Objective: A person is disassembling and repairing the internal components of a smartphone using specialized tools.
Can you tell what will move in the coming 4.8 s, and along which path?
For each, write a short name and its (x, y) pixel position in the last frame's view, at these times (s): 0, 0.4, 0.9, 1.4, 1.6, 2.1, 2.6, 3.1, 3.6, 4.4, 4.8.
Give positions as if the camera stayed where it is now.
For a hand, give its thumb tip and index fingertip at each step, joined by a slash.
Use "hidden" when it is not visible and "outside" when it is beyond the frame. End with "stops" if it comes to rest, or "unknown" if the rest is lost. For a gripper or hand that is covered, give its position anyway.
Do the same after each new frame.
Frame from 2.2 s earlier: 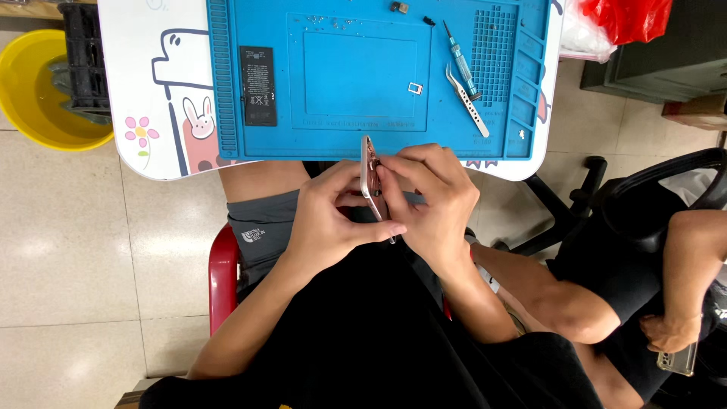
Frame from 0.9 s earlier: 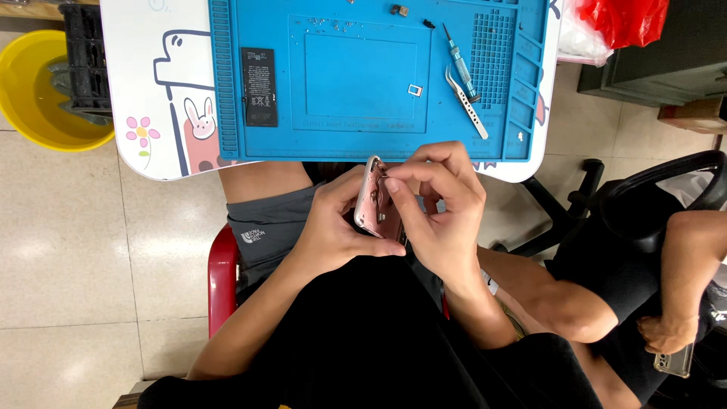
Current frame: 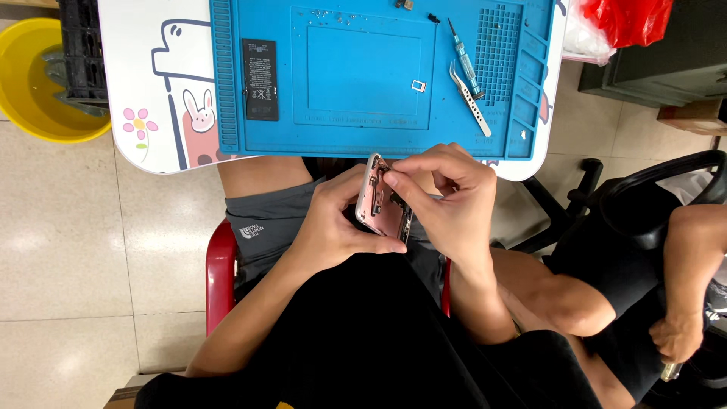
small black flex cable: (379, 182) (382, 187) (386, 196) (366, 186) (364, 181) (362, 180) (370, 176) (370, 175) (371, 174) (369, 169) (371, 175)
left hand: (408, 249)/(386, 205) (408, 251)/(397, 193) (399, 247)/(395, 193) (363, 195)/(359, 223) (366, 183)/(369, 200) (365, 183)/(369, 201) (364, 176)/(365, 199) (366, 176)/(379, 181) (363, 171)/(379, 170) (364, 166)/(370, 168) (366, 169)/(368, 177)
right hand: (386, 170)/(393, 166) (387, 178)/(392, 171) (393, 185)/(390, 183) (382, 180)/(380, 184) (381, 176)/(375, 182) (379, 176)/(373, 184) (385, 176)/(378, 178) (384, 176)/(380, 177) (385, 173)/(382, 179) (402, 170)/(394, 169) (414, 168)/(401, 174)

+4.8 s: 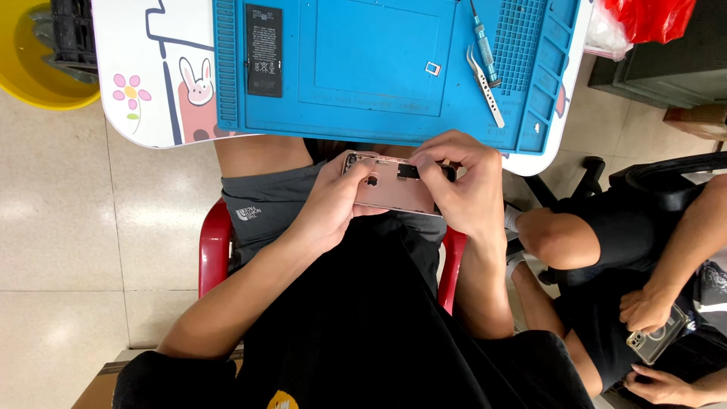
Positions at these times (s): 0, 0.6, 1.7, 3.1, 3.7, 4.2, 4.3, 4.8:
left hand: (373, 157)/(375, 165) (371, 160)/(376, 158) (385, 168)/(390, 156) (381, 174)/(389, 164) (377, 171)/(380, 162) (372, 161)/(377, 151) stops
right hand: (425, 160)/(411, 165) (405, 163)/(399, 163) (404, 162)/(402, 179) (408, 165)/(400, 177) (397, 167)/(397, 171) (392, 158)/(391, 163) (391, 161)/(392, 167) (394, 158)/(394, 168)

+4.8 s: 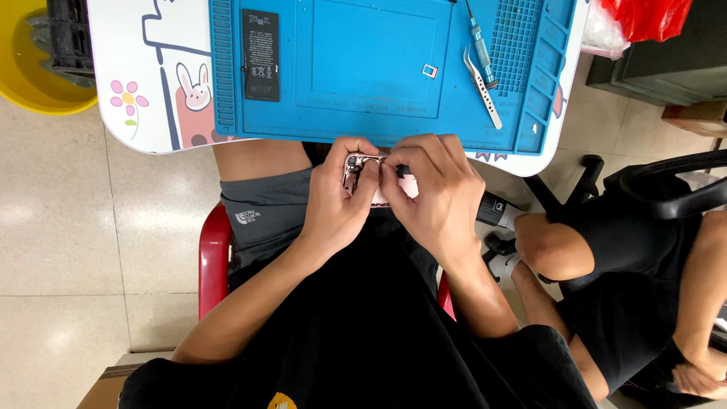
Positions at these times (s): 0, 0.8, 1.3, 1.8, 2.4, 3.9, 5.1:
pink phone housing: (386, 183) (384, 185) (381, 185) (381, 183) (389, 167) (387, 146) (372, 147)
small black flex cable: (375, 160) (372, 159) (370, 157) (369, 155) (388, 148) (385, 125) (371, 125)
left hand: (369, 165)/(375, 156) (368, 164)/(374, 157) (368, 163)/(375, 156) (367, 159)/(373, 153) (391, 183)/(375, 119) (370, 131)/(374, 101) (361, 134)/(364, 95)
right hand: (391, 159)/(391, 170) (388, 156)/(384, 159) (387, 156)/(380, 161) (384, 156)/(379, 157) (403, 140)/(403, 147) (400, 126)/(399, 116) (391, 120)/(386, 118)

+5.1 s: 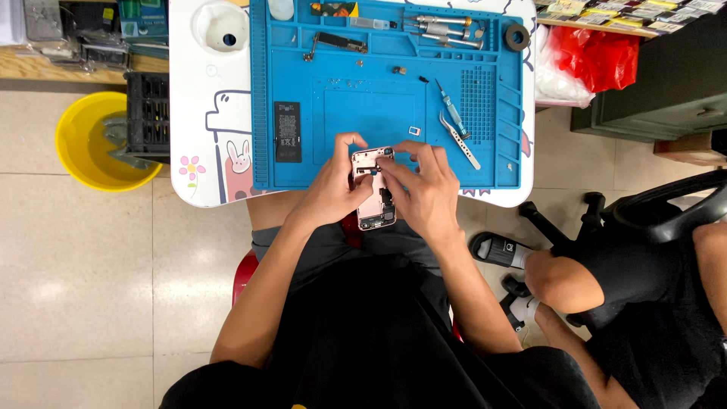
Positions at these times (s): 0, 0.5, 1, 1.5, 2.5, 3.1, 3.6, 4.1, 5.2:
pink phone housing: (374, 189) (371, 193) (378, 184) (362, 151) stops
small black flex cable: (370, 170) (368, 176) (403, 156) (412, 129) (399, 139) (398, 134) (408, 138) (401, 153) (419, 205)
left hand: (364, 179)/(364, 150) (366, 185)/(368, 155) (373, 180)/(367, 143) (338, 137)/(333, 119) (388, 133)/(393, 130) (387, 134)/(390, 130) (394, 145)/(395, 135) (396, 155)/(397, 152) (418, 205)/(420, 208)
right hand: (386, 165)/(381, 164) (381, 170)/(382, 172) (408, 155)/(412, 155) (425, 125)/(425, 121) (400, 144)/(396, 138) (406, 136)/(404, 128) (403, 140)/(408, 128) (402, 158)/(406, 149) (420, 204)/(434, 201)

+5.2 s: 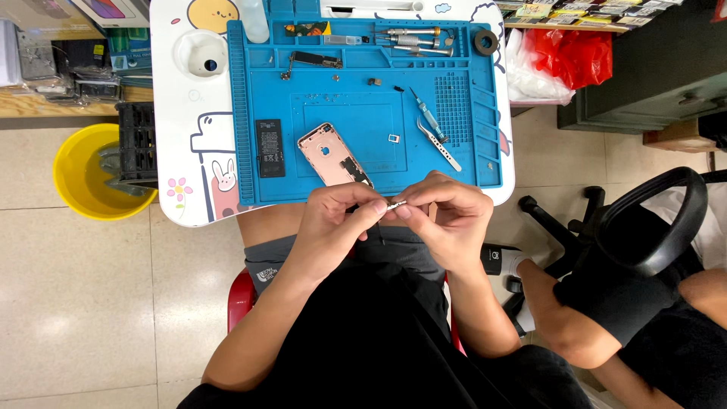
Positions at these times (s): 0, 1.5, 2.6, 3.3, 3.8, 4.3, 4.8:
small black flex cable: (392, 208) (394, 212) (393, 228) (390, 240) (386, 239) (384, 230) (382, 219)
left hand: (390, 208)/(394, 211) (386, 221)/(393, 209) (391, 232)/(392, 235) (386, 235)/(386, 242) (381, 228)/(377, 243) (380, 225)/(375, 225) (364, 229)/(383, 235)
right hand: (392, 207)/(405, 203) (399, 201)/(395, 214) (399, 219)/(395, 231) (398, 222)/(400, 246) (401, 216)/(393, 244) (394, 227)/(400, 232) (393, 210)/(394, 223)

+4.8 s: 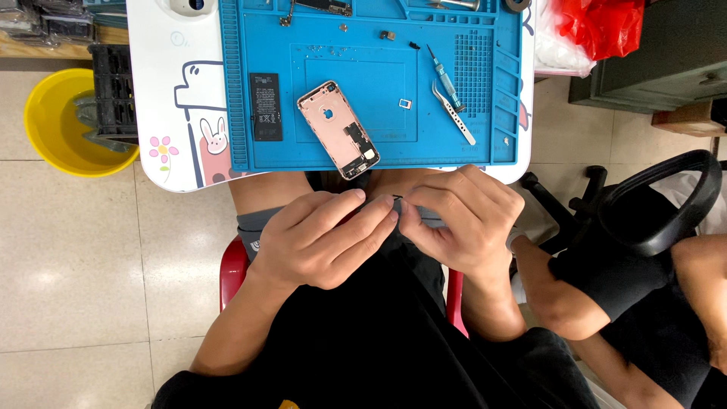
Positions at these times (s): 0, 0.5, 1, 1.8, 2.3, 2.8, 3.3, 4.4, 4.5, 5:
pink phone housing: (337, 130) (337, 130) (337, 130) (337, 130) (337, 130) (337, 130) (336, 130) (367, 146) stops
small black flex cable: (396, 199) (387, 183) (385, 189) (334, 118) (332, 113) (330, 110) (342, 93) (391, 103) (396, 107) (378, 140)
left hand: (377, 210)/(397, 217) (372, 188)/(391, 193) (370, 187)/(384, 203) (330, 121)/(329, 101) (323, 120)/(330, 125) (324, 121)/(327, 119) (319, 110)/(321, 103) (346, 105)/(348, 104) (340, 99)/(350, 97) (368, 139)/(377, 127)
right hand: (408, 188)/(408, 203) (405, 176)/(396, 188) (392, 175)/(393, 181) (351, 123)/(350, 126) (347, 115)/(347, 119) (349, 116)/(349, 119) (350, 114)/(348, 118) (396, 118)/(398, 120) (399, 118)/(400, 120) (384, 144)/(386, 150)

